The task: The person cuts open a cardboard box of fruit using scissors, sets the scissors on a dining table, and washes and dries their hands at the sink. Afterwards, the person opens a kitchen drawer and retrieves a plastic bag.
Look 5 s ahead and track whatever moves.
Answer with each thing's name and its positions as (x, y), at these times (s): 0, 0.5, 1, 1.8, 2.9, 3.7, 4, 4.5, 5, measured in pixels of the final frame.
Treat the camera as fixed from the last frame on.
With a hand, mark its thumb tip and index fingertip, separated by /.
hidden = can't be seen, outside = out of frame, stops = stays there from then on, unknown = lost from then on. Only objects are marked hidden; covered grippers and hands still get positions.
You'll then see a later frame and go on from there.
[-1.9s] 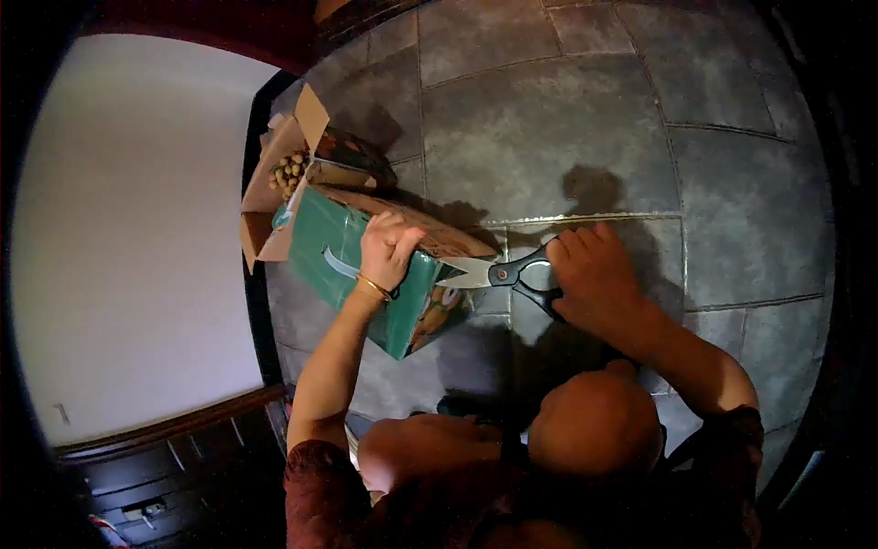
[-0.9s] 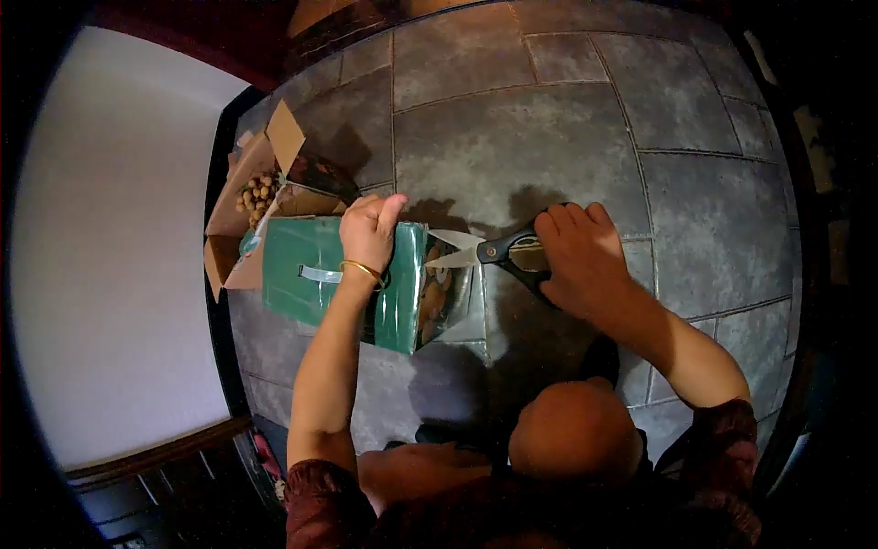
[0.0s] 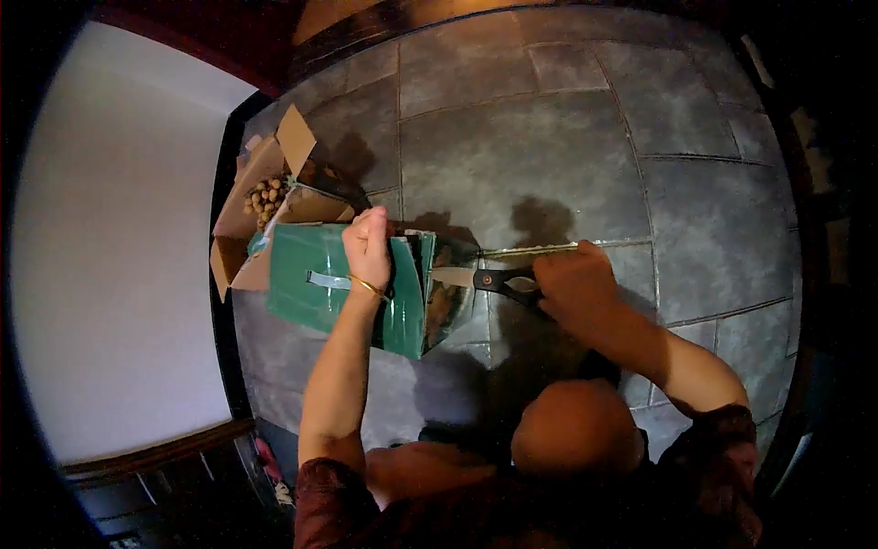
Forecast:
black-handled scissors: (494, 281) (522, 311) (491, 309) (490, 344) (400, 282) (455, 360) (447, 355) (390, 212) (345, 205)
green cardboard fruit box: (361, 287) (351, 289) (348, 288) (325, 299) (350, 322) (353, 328) (357, 328) (356, 323) (358, 317)
left hand: (380, 208)/(381, 237) (361, 211)/(359, 249) (359, 213)/(356, 253) (420, 253)/(394, 253) (368, 370)/(355, 337) (368, 381)/(366, 384) (367, 385)/(360, 389) (401, 373)/(407, 352) (401, 362)/(406, 345)
right hand: (546, 301)/(550, 280) (580, 326)/(577, 288) (553, 321)/(538, 285) (542, 355)/(536, 326) (401, 337)/(413, 316) (510, 376)/(500, 338) (505, 368)/(492, 333) (406, 270)/(429, 239) (353, 259)/(358, 215)

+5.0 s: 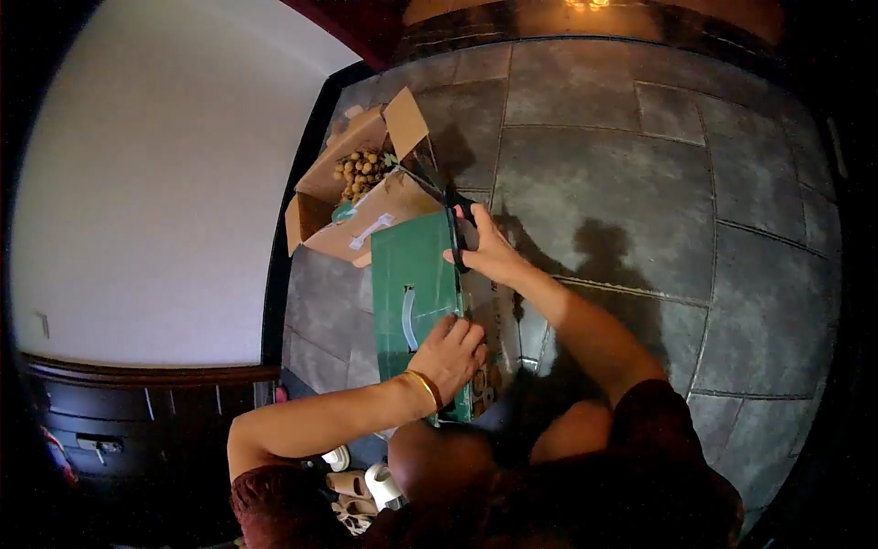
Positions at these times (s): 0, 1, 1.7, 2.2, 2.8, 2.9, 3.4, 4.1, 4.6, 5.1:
black-handled scissors: (451, 202) (444, 197) (426, 259) (453, 280) (465, 369) (465, 369) (454, 371) (438, 377) (429, 390) (431, 388)
green cardboard fruit box: (439, 310) (430, 317) (364, 329) (380, 338) (384, 339) (386, 336) (381, 339) stops
left hand: (468, 362)/(476, 347) (451, 354)/(436, 304) (345, 389)/(330, 398) (381, 424)/(380, 422) (371, 408)/(374, 413) (375, 399)/(376, 406) (364, 398)/(370, 407) (369, 401)/(369, 406) (368, 403)/(371, 401) (363, 380)/(369, 393)
right hand: (448, 255)/(461, 214) (447, 259)/(458, 211) (433, 307)/(439, 257) (443, 329)/(459, 271) (512, 381)/(509, 351) (511, 382)/(508, 353) (500, 382)/(493, 354) (485, 392)/(475, 366) (437, 412)/(472, 414) (444, 417)/(478, 412)

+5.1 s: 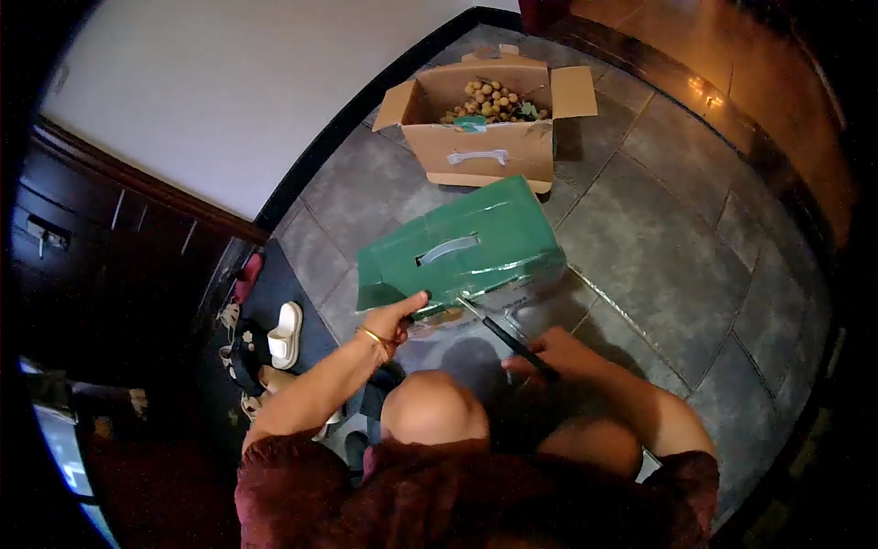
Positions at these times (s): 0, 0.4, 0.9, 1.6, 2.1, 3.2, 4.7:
black-handled scissors: (501, 334) (531, 358) (477, 234) (469, 264) (453, 263) (618, 245) (562, 240)
left hand: (423, 292)/(418, 309) (416, 302)/(410, 306) (433, 344)/(424, 331) (448, 327)/(448, 306) (457, 325)/(460, 309) (475, 322)/(497, 301) (475, 303)/(503, 256)
right hand: (506, 368)/(530, 377) (549, 386)/(561, 386) (506, 259)/(517, 216) (504, 288)/(505, 238) (489, 287)/(494, 247) (601, 287)/(607, 282) (524, 288)/(560, 263)

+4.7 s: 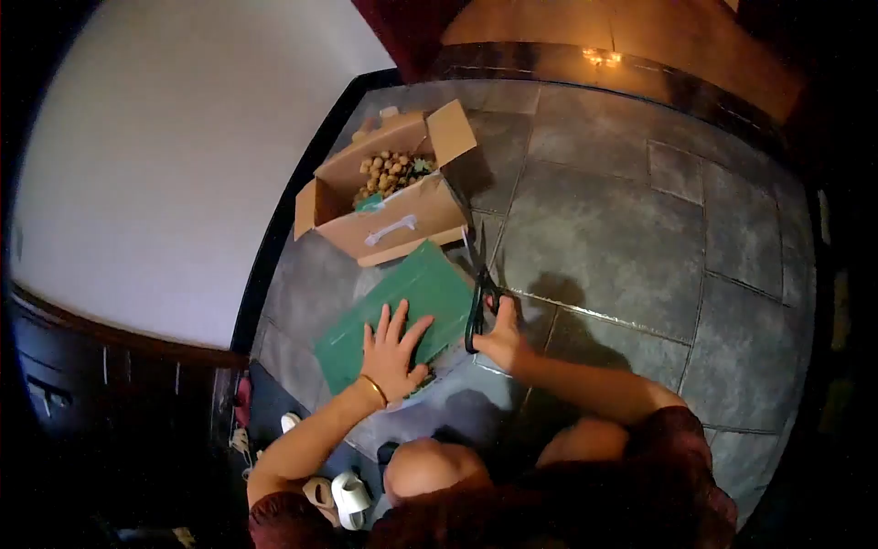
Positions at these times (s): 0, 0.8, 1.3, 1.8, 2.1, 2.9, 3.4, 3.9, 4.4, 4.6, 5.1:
black-handled scissors: (483, 280) (541, 314) (471, 284) (501, 360) (499, 353) (521, 337) (515, 353) (525, 341) (474, 386) (497, 394) (477, 404)
green cardboard fruit box: (402, 329) (429, 326) (409, 332) (414, 340) (406, 335) (416, 336) (430, 356) (417, 350) (371, 382) (380, 369) (378, 368)
left hand: (422, 369)/(428, 320) (397, 355)/(412, 312) (389, 347)/(405, 319) (393, 347)/(403, 326) (406, 363)/(408, 309) (445, 315)/(432, 277) (418, 364)/(428, 327) (394, 316)/(379, 307) (373, 384)/(360, 312) (377, 438)/(341, 369) (331, 394)/(330, 376)
right hand: (463, 338)/(491, 301) (574, 351)/(587, 318) (484, 338)/(509, 297) (531, 370)/(513, 386) (542, 353)/(500, 398) (560, 333)/(521, 387) (551, 339)/(516, 386) (558, 352)/(537, 393) (506, 408)/(507, 422) (513, 407)/(519, 416) (527, 409)/(519, 379)

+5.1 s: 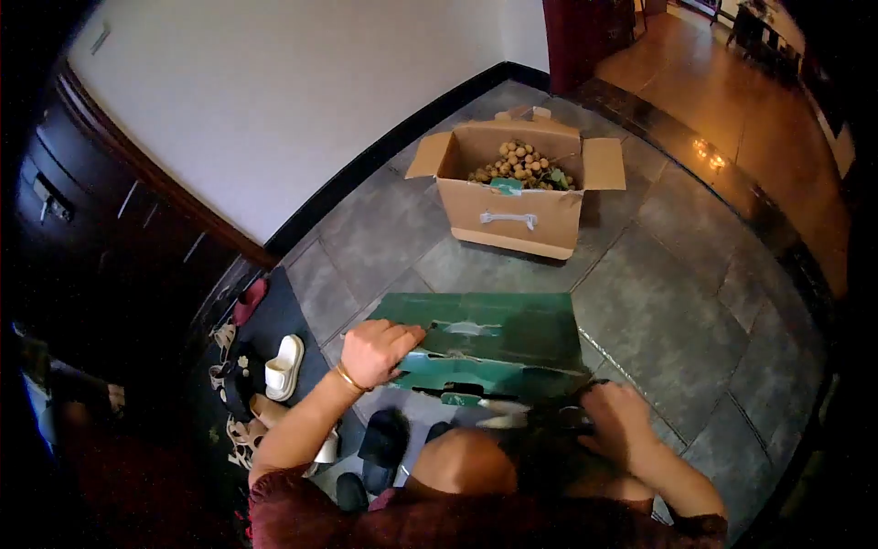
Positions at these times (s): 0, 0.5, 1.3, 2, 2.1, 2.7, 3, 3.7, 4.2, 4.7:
black-handled scissors: (540, 417) (538, 431) (535, 357) (480, 349) (495, 354) (617, 269) (597, 315) (577, 360) (607, 341) (562, 298)
green cardboard fruit box: (477, 346) (471, 338) (470, 352) (466, 352) (464, 352) (474, 335) (487, 341) (478, 334) (480, 328) (485, 347)
left hand: (409, 351)/(422, 332) (406, 347)/(426, 333) (421, 387)/(441, 368) (414, 390)/(439, 368) (414, 388)/(437, 368) (438, 206)/(427, 188) (470, 264)/(461, 261) (463, 357)/(464, 333) (437, 399)/(439, 368) (411, 494)/(423, 478)
right hand: (582, 439)/(590, 409) (591, 433)/(584, 397) (569, 366)/(586, 380) (505, 384)/(537, 365) (523, 384)/(552, 366) (623, 312)/(629, 317) (596, 352)/(604, 350) (554, 399)/(569, 352) (583, 378)/(589, 347) (549, 345)/(575, 296)

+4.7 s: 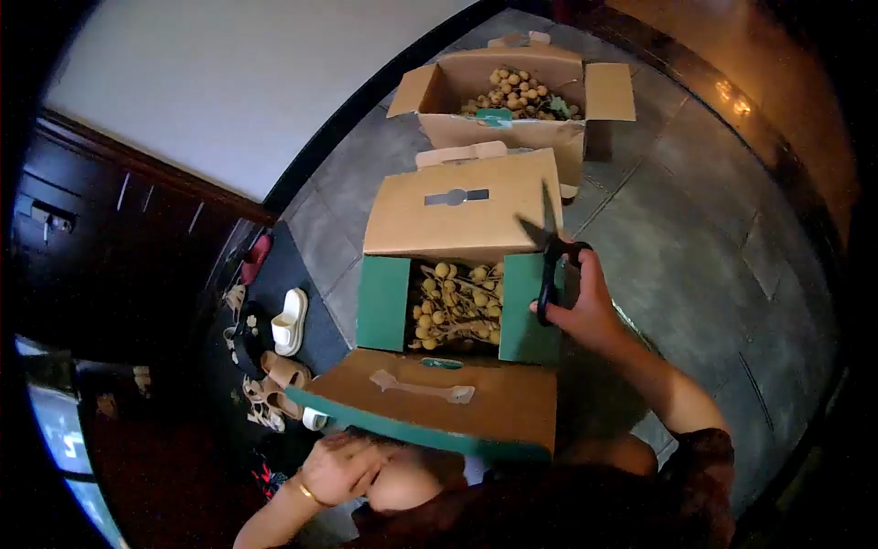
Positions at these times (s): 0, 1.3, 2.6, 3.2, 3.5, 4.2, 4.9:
black-handled scissors: (553, 250) (579, 229) (623, 166) (598, 172) (564, 181) (515, 182) (522, 184)
green cardboard fruit box: (457, 309) (471, 302) (422, 263) (437, 262) (445, 267) (425, 267) (439, 262)
left hand: (379, 466)/(390, 451) (448, 389)/(469, 353) (486, 266)/(485, 227) (574, 242)/(561, 222) (440, 245)/(423, 251) (350, 327)/(326, 300) (368, 316)/(361, 299)
right hand: (536, 306)/(569, 248) (560, 269)/(577, 238) (598, 196)/(602, 201) (568, 213)/(578, 207) (545, 222)/(567, 209) (530, 223)/(543, 206) (520, 225)/(531, 217)

